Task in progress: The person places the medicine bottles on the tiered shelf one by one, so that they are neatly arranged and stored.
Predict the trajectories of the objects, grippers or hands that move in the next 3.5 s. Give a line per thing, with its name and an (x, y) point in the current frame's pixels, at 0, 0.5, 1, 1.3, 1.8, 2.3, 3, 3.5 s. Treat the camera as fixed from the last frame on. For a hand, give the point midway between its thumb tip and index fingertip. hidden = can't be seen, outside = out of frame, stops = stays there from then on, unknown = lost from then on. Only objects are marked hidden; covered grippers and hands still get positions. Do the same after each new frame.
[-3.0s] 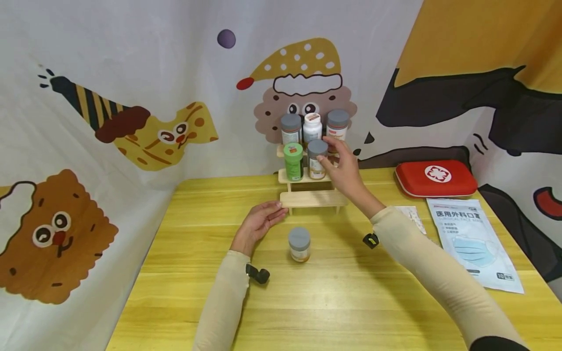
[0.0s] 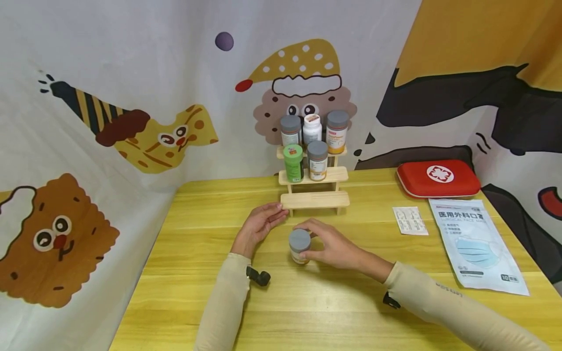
gray-capped medicine bottle with white and orange label: (300, 247) (302, 245) (315, 227) (327, 209) (339, 175) (341, 162) stops
right hand: (298, 244) (300, 243) (312, 223) (327, 203) (340, 169) (342, 154) stops

